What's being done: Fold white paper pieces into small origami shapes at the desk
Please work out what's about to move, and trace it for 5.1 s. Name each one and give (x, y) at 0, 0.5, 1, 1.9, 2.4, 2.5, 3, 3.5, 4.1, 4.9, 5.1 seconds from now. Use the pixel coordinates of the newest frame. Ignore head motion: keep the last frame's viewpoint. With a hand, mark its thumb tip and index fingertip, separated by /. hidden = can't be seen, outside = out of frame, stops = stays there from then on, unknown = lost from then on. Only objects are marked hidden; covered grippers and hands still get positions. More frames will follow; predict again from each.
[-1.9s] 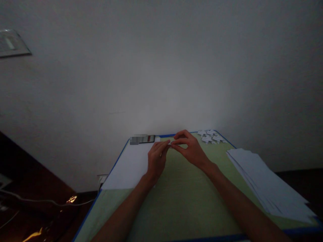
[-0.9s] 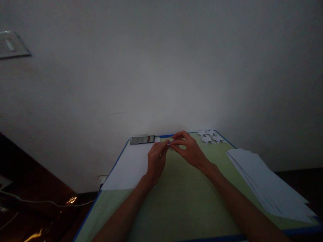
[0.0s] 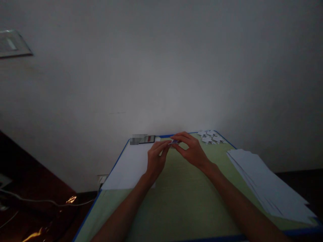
small folded white paper: (173, 144) (174, 148) (173, 152) (172, 148) (173, 147) (173, 147) (172, 147) (172, 147) (173, 148) (175, 153) (175, 155)
right hand: (173, 144)/(169, 139) (173, 143)/(169, 141) (173, 143)/(169, 141) (174, 144)/(173, 144) (173, 144)/(173, 145) (173, 144)/(172, 145) (173, 144)/(173, 144) (172, 144)/(171, 144) (172, 144)/(171, 144) (171, 144)/(170, 146) (172, 144)/(171, 148)

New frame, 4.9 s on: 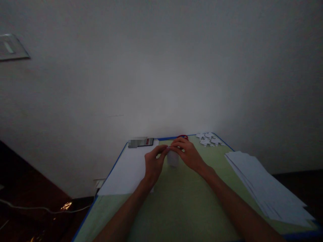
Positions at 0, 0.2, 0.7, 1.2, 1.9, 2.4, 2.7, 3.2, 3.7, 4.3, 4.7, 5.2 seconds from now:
right hand: (170, 147)/(169, 149) (170, 148)/(170, 151) (170, 149)/(170, 151) (172, 150)/(171, 151) (171, 150)/(169, 147) (171, 151)/(170, 149) (171, 149)/(170, 150) (171, 149)/(173, 148) (173, 145)/(171, 137) (172, 146)/(173, 143) (172, 146)/(173, 145) (173, 147)/(175, 147)

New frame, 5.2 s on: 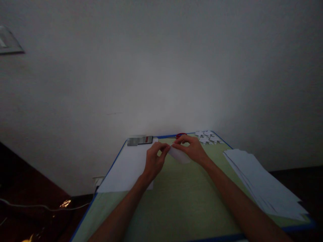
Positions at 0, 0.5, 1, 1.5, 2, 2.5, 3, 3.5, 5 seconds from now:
small folded white paper: (178, 154) (179, 155) (176, 154) (174, 155) (173, 154) (172, 152) (170, 149) (175, 148) (173, 152)
left hand: (169, 147)/(169, 149) (169, 147)/(169, 149) (169, 147)/(167, 149) (168, 147)/(167, 148) (166, 146)/(165, 147) (162, 144)/(162, 145) (160, 143)/(159, 145) (166, 147)/(164, 144) (168, 147)/(168, 147)
right hand: (173, 144)/(174, 145) (174, 143)/(173, 144) (171, 147)/(172, 149) (171, 149)/(173, 151) (172, 149)/(171, 151) (175, 147)/(176, 150) (175, 143)/(175, 146) (177, 138)/(177, 139) (173, 145)/(171, 144)

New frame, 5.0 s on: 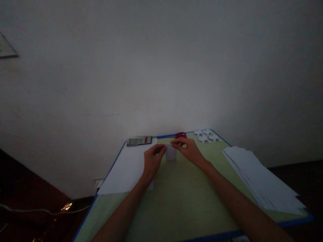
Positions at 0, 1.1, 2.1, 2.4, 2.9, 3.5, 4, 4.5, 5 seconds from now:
small folded white paper: (171, 152) (170, 152) (169, 153) (169, 153) (169, 153) (167, 155) (166, 158) stops
left hand: (166, 147)/(166, 147) (165, 146)/(165, 144) (167, 147)/(168, 146) (167, 147)/(168, 147) (164, 147)/(166, 148) (161, 144)/(162, 147) (159, 145)/(160, 149) (159, 145)/(161, 149) (161, 145)/(163, 148)
right hand: (172, 145)/(169, 143) (171, 144)/(169, 139) (171, 145)/(168, 142) (170, 145)/(168, 142) (168, 147)/(170, 148) (166, 145)/(170, 150) (169, 144)/(168, 152) stops

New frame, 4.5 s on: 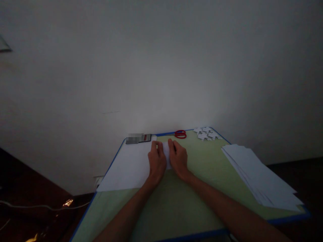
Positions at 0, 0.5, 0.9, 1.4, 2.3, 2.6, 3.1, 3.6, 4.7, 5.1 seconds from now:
small folded white paper: (166, 155) (168, 157) (166, 144) (165, 141) (165, 141) (165, 141) (166, 143) (170, 153) stops
left hand: (160, 144)/(162, 147) (162, 144)/(163, 146) (162, 143)/(160, 136) (161, 144)/(164, 142) (162, 144)/(163, 142) (162, 144)/(164, 143) (164, 145)/(166, 145) (166, 145)/(166, 147) (163, 143)/(163, 146) (163, 143)/(163, 145)
right hand: (169, 141)/(169, 151) (171, 142)/(171, 151) (168, 142)/(168, 144) (169, 143)/(167, 142) (170, 142)/(167, 141) (170, 143)/(167, 142) (169, 143)/(167, 140) (168, 144)/(168, 145) (169, 141)/(171, 142) (170, 141)/(171, 143)

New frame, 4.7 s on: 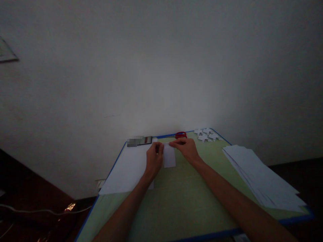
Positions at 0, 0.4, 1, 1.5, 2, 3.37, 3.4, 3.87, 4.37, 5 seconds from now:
small folded white paper: (169, 155) (169, 156) (169, 146) (170, 145) (175, 148) (165, 145) (164, 145) (163, 145) (163, 147) (163, 148)
left hand: (163, 145)/(163, 148) (163, 145)/(163, 147) (166, 144)/(165, 152) (172, 147)/(170, 159) (175, 152)/(171, 163) (164, 144)/(165, 144) (164, 144)/(165, 144) (161, 142)/(163, 145) (159, 144)/(157, 142) (165, 147)/(160, 141)
right hand: (169, 142)/(171, 144) (170, 143)/(171, 144) (170, 142)/(172, 146) (174, 139)/(173, 144) (175, 136)/(177, 144) (164, 150)/(163, 148) (164, 150)/(163, 148) (169, 148)/(164, 141) (173, 148)/(167, 140) (166, 147)/(166, 147)

